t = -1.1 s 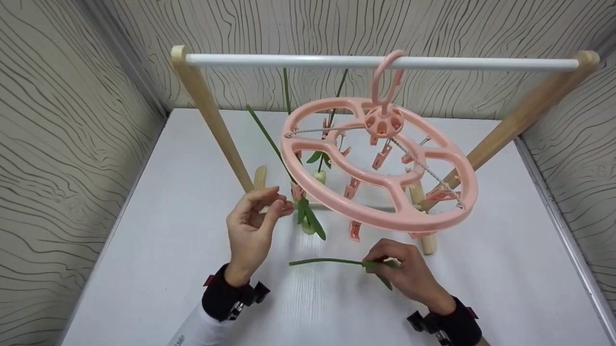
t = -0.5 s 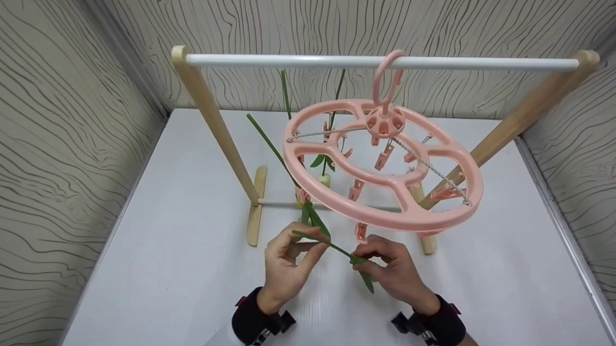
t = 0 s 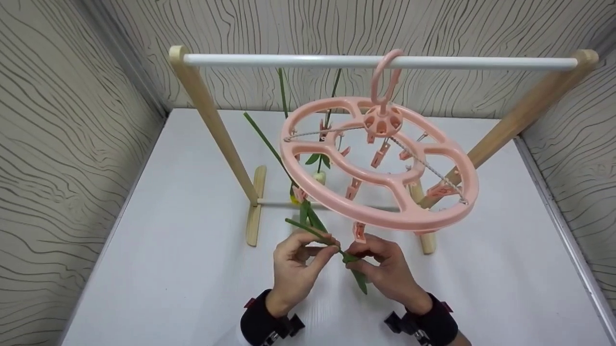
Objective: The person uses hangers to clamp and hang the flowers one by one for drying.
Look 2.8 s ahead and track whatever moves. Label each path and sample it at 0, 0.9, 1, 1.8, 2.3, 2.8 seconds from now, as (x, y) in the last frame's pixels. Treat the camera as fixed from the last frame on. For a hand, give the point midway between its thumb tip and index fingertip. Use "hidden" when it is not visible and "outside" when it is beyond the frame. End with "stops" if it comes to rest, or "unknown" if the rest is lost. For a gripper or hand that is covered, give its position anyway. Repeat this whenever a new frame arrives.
blue flower with green stem and leaves: (342, 252) (333, 245) (332, 244) (330, 241) (329, 236) (340, 236)
left hand: (339, 251) (332, 244) (331, 243) (328, 239) (330, 234) (341, 236)
right hand: (356, 267) (370, 235) (370, 234) (369, 235) (364, 236) (360, 236)

